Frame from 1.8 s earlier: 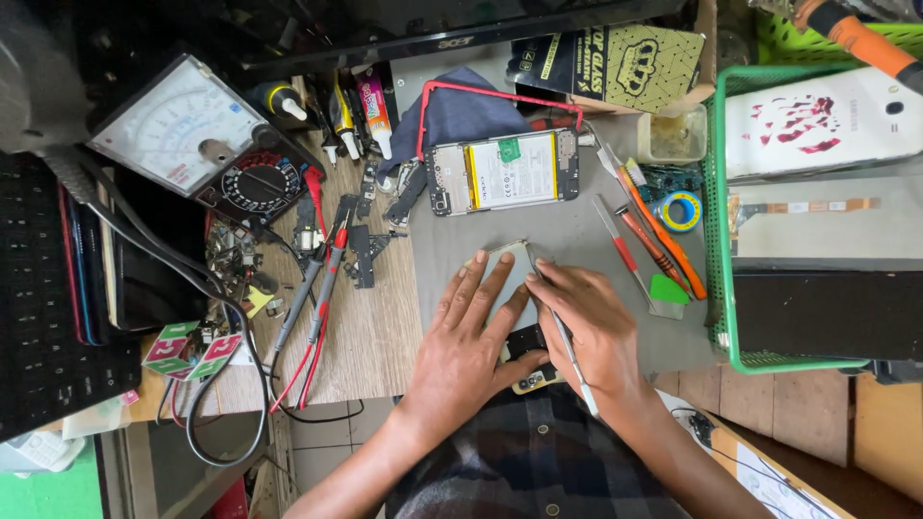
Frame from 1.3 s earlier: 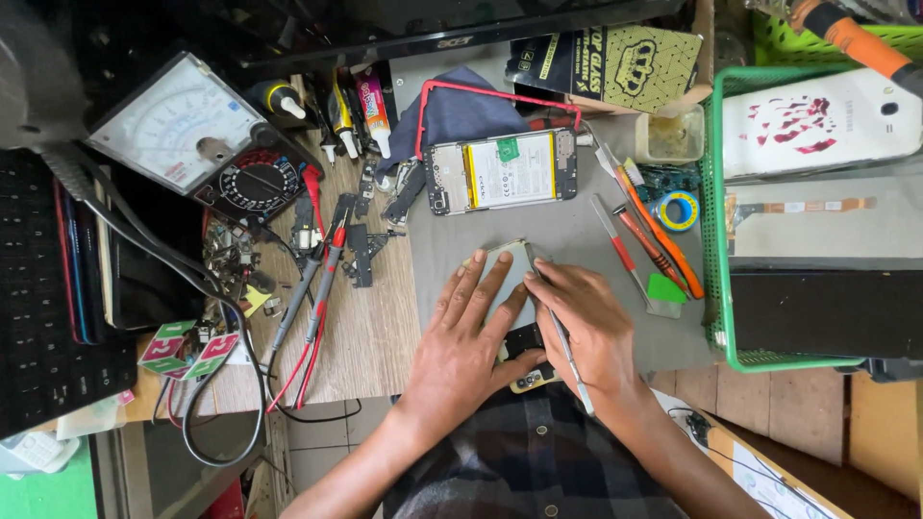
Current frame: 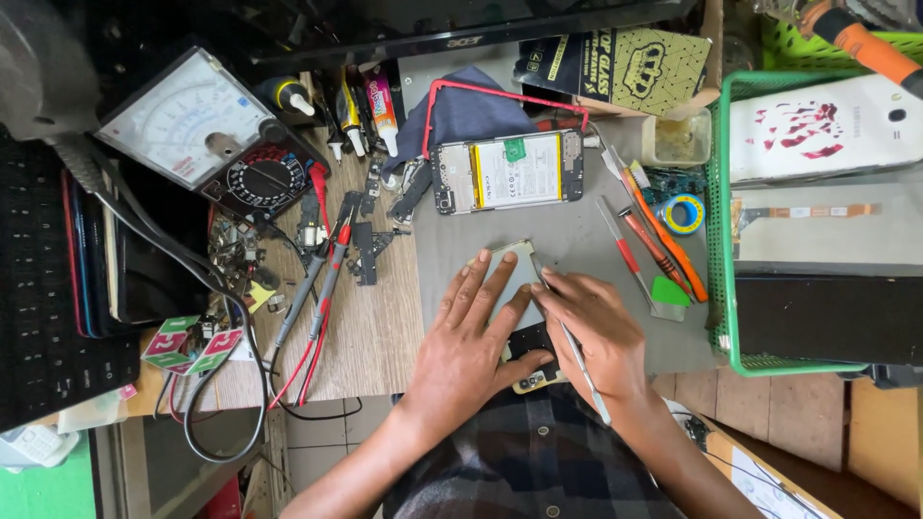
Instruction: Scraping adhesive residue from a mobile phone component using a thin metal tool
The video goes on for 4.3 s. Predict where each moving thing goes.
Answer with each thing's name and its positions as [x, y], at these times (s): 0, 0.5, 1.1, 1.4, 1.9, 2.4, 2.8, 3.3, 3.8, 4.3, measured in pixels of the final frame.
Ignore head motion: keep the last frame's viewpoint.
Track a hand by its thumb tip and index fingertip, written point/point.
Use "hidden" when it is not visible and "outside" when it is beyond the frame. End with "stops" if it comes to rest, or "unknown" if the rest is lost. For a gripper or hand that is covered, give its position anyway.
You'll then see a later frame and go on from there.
thin metal scraping tool: [570, 340] [563, 326] [566, 326] [567, 324] [619, 316] [632, 319] [631, 328] [641, 325] [608, 328] [616, 316]
phone back cover: [513, 316] [513, 317] [515, 316] [515, 317] [524, 318] [525, 321] [530, 319] [502, 327] [500, 327] [495, 324]
left hand: [552, 352]/[530, 288] [551, 352]/[530, 282] [554, 353]/[533, 281] [553, 353]/[531, 283] [555, 354]/[526, 292] [562, 363]/[527, 267] [587, 336]/[533, 258] [527, 370]/[533, 291] [548, 320]/[533, 275] [539, 327]/[529, 274]
right hand: [540, 306]/[534, 288] [539, 292]/[529, 273] [544, 295]/[531, 274] [541, 293]/[531, 273] [578, 274]/[575, 257] [590, 280]/[587, 265] [590, 288]/[584, 273] [600, 283]/[592, 266] [582, 287]/[558, 277] [585, 282]/[570, 255]

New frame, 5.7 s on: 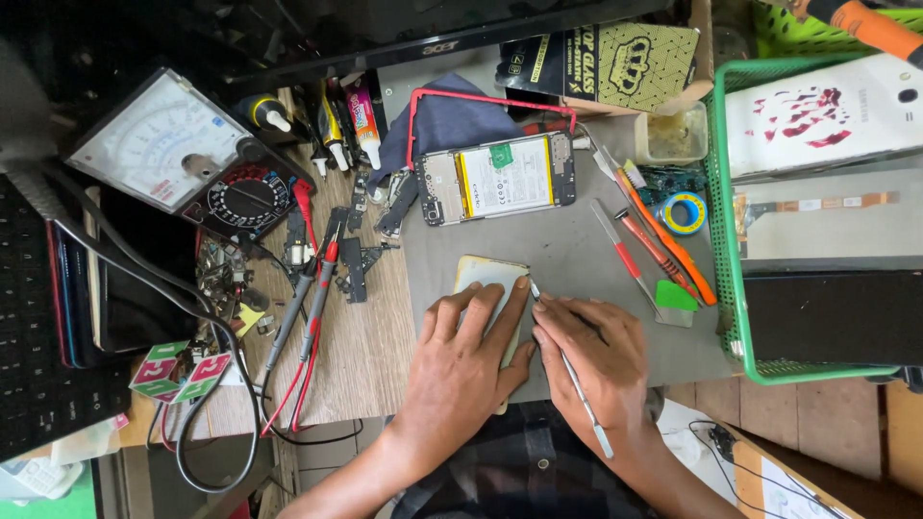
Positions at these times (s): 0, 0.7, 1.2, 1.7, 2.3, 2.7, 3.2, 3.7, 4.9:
thin metal scraping tool: [568, 366] [566, 366] [586, 355] [569, 356] [574, 363] [571, 370] [576, 383] [567, 378] [569, 373]
right hand: [541, 325]/[537, 307] [543, 322]/[537, 307] [557, 319]/[552, 294] [542, 310]/[532, 289] [542, 313]/[538, 292] [544, 323]/[535, 305] [546, 340]/[540, 318] [543, 325]/[534, 308] [542, 325]/[532, 304]

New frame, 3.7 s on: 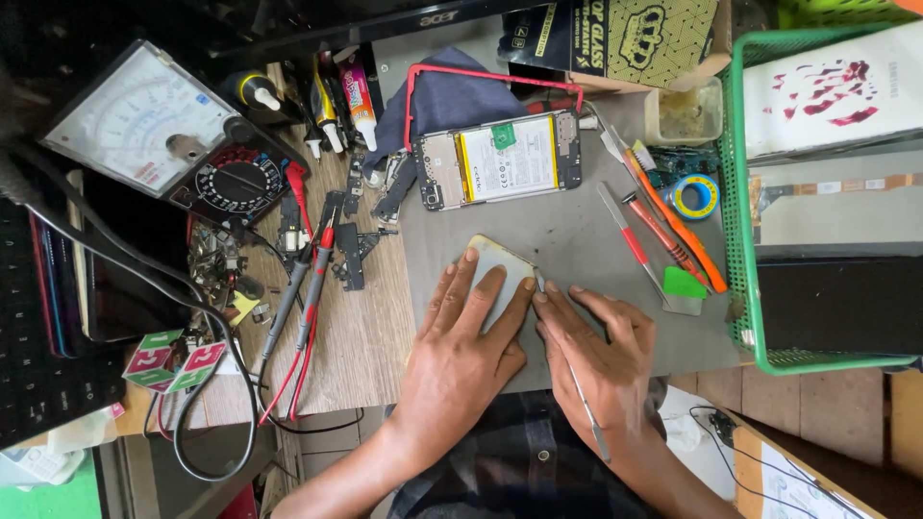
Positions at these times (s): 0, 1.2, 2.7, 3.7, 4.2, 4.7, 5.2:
right hand: [546, 314]/[538, 297] [546, 314]/[536, 293] [546, 327]/[539, 305] [553, 333]/[541, 307] [552, 327]/[541, 306] stops

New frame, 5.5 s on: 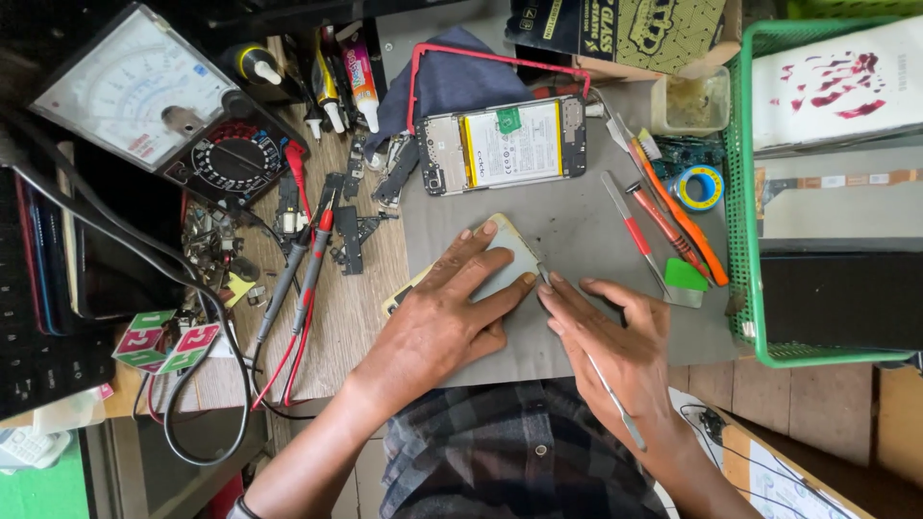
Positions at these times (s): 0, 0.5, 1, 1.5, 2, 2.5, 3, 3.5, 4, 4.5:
right hand: [562, 311]/[546, 284] [554, 307]/[540, 283] [562, 315]/[545, 286] [558, 305]/[544, 276] [552, 303]/[535, 279] [554, 303]/[532, 279] [551, 313]/[535, 284] [550, 302]/[533, 276] [552, 299]/[532, 278] [549, 287]/[530, 270]

